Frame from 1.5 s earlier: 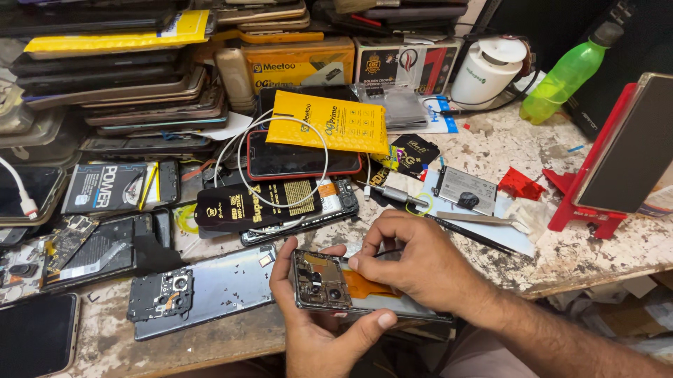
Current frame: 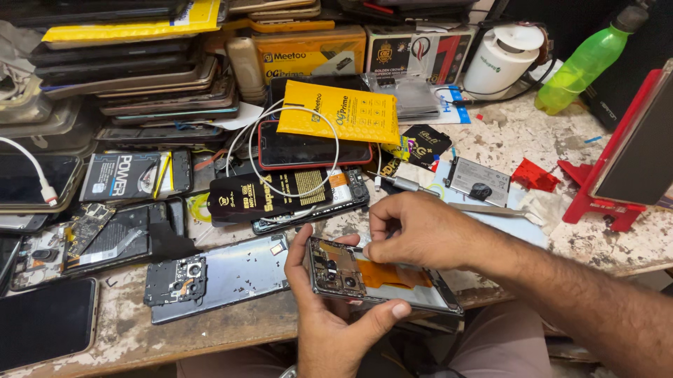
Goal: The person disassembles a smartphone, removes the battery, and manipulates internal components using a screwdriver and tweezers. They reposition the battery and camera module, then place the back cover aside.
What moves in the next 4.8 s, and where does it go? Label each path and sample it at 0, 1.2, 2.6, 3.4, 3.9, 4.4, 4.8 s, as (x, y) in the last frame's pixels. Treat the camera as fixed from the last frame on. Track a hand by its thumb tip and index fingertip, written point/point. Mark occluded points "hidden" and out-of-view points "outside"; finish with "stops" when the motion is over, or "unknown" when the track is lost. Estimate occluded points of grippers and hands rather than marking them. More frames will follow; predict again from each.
opened smartphone with orange flex cable: (383, 279) (377, 274) (406, 290) (395, 277) stops
left hand: (399, 308)/(312, 230) (394, 300)/(302, 227) (378, 268)/(373, 261) (370, 253)/(360, 254) (369, 255)/(358, 254) (375, 266)/(391, 250) (377, 267)/(389, 254)
right hand: (374, 256)/(390, 249) (364, 247)/(368, 233) (417, 241)/(407, 235) (431, 248)/(419, 235) (418, 253)/(416, 244) (423, 256)/(424, 244) (426, 264)/(422, 251)

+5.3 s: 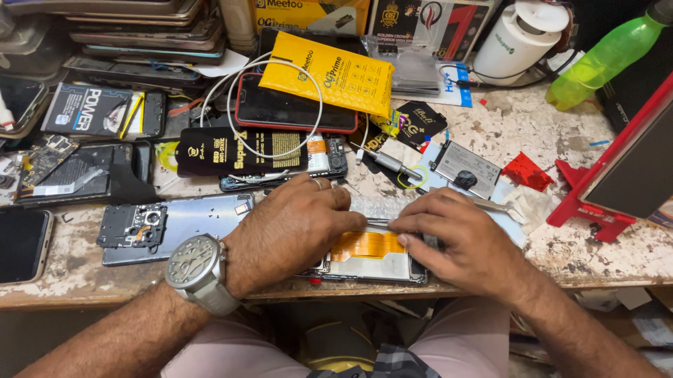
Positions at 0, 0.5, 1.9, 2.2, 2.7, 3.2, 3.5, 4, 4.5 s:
left hand: (337, 237)/(356, 227) (340, 239)/(358, 229) (366, 223)/(363, 215) (367, 222)/(363, 215) (370, 224)/(366, 215) (377, 229)/(375, 214) (384, 230)/(382, 217) (390, 225)/(396, 206) (396, 229)/(408, 199)
right hand: (406, 244)/(398, 228) (397, 230)/(395, 220) (425, 243)/(393, 225) (426, 231)/(401, 204) (418, 243)/(404, 226) (432, 248)/(403, 228) (437, 247)/(406, 227) (418, 226)/(413, 205) (417, 218)/(412, 206)

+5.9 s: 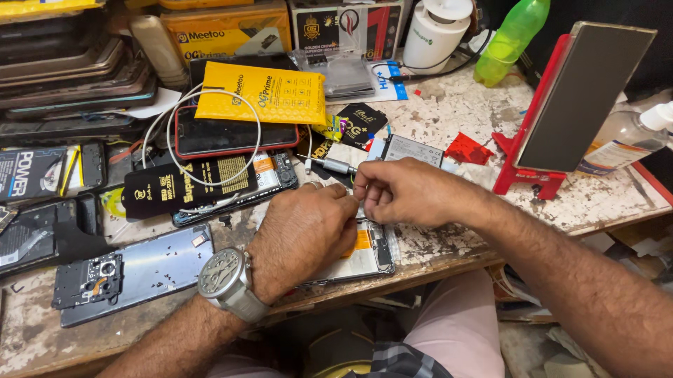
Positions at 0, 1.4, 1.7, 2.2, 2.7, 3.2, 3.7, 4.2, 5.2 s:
right hand: (375, 214)/(364, 201) (370, 214)/(362, 198) (371, 216)/(361, 199) (369, 219)/(365, 200) (369, 215)/(362, 200) (373, 216)/(362, 198) (376, 217)/(361, 198) (372, 220)/(362, 199) (400, 208)/(388, 203)

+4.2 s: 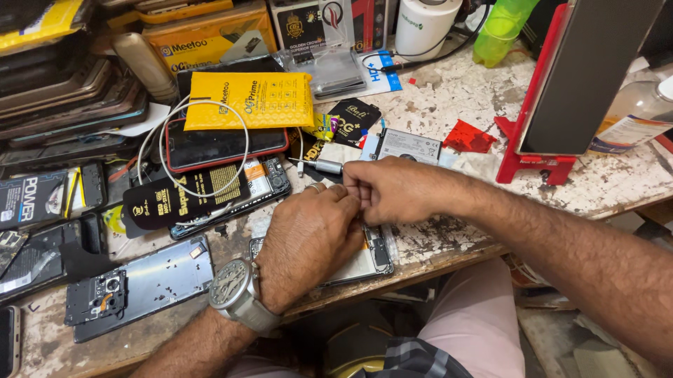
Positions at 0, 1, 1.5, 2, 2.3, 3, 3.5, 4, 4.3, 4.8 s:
left hand: (356, 225)/(345, 214) (351, 224)/(340, 220) (353, 227)/(340, 219) (353, 226)/(341, 222) (352, 226)/(346, 222) (358, 232)/(348, 224) (367, 236)/(361, 222) (369, 227)/(364, 220) stops
right hand: (369, 219)/(357, 198) (396, 206)/(383, 201) (393, 232)/(371, 220) (381, 273)/(391, 225) (372, 285)/(389, 232) (373, 285)/(391, 225) (376, 288)/(396, 236) (375, 289)/(394, 239) stops

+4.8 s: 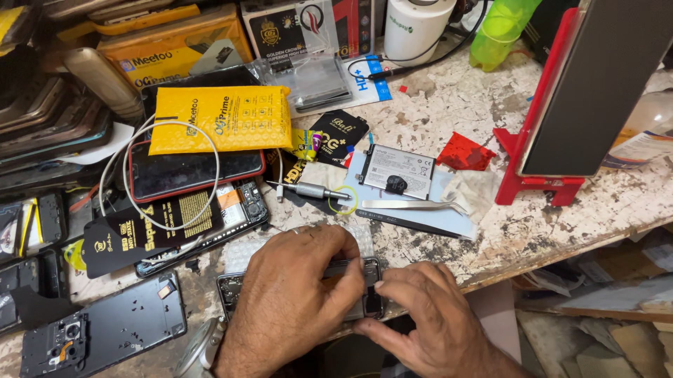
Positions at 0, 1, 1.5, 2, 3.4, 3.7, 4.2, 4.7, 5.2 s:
opened smartphone with orange flex cable: (302, 295) (333, 290) (352, 297) (351, 307) (338, 313) (340, 316) (339, 313) stops
left hand: (355, 266)/(345, 259) (339, 250)/(342, 242) (302, 249)/(311, 238) (313, 298)/(309, 235) (298, 271)/(291, 271) (295, 272)/(293, 283) (288, 265)/(301, 256) (282, 266)/(297, 253) (279, 268)/(292, 261)
right hand: (362, 334)/(382, 284) (386, 315)/(414, 249) (385, 313)/(397, 233) (381, 325)/(395, 242) (360, 350)/(374, 263) (358, 358)/(375, 267) (358, 346)/(374, 257) (370, 333)/(390, 253) (369, 332)/(390, 254)

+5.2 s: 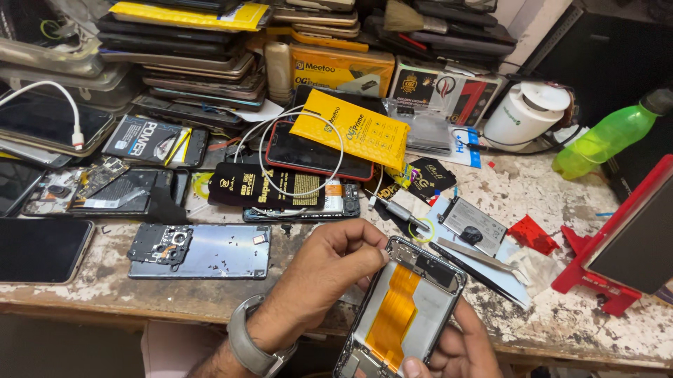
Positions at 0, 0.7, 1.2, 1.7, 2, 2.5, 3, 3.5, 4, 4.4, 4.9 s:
opened smartphone with orange flex cable: (400, 316) (404, 316) (402, 317) (407, 320) (406, 319) (393, 322) (388, 291) (338, 262) (356, 262) (347, 279) (347, 275)
silver phone battery with black lump: (474, 227) (474, 227) (474, 227) (474, 227) (474, 227) (474, 227) (474, 227) (474, 227) (469, 220) (484, 212) (438, 281)
left hand: (381, 257)/(389, 257) (379, 254)/(388, 254) (383, 256)/(387, 261) (383, 257)/(394, 254) (379, 293)/(386, 245) (378, 271)/(373, 267) (285, 312)/(288, 278) (298, 276)/(289, 242) (321, 275)/(313, 229) (309, 267)/(308, 227) (313, 272)/(304, 212)
right hand: (411, 351)/(447, 292) (421, 345)/(456, 286) (418, 348)/(456, 288) (424, 347)/(460, 288) (421, 349)/(458, 288) (403, 354)/(444, 298) (402, 324)/(437, 270) (421, 315)/(416, 289) (460, 234)/(482, 206) (480, 214)/(497, 195) (450, 292)/(469, 256)

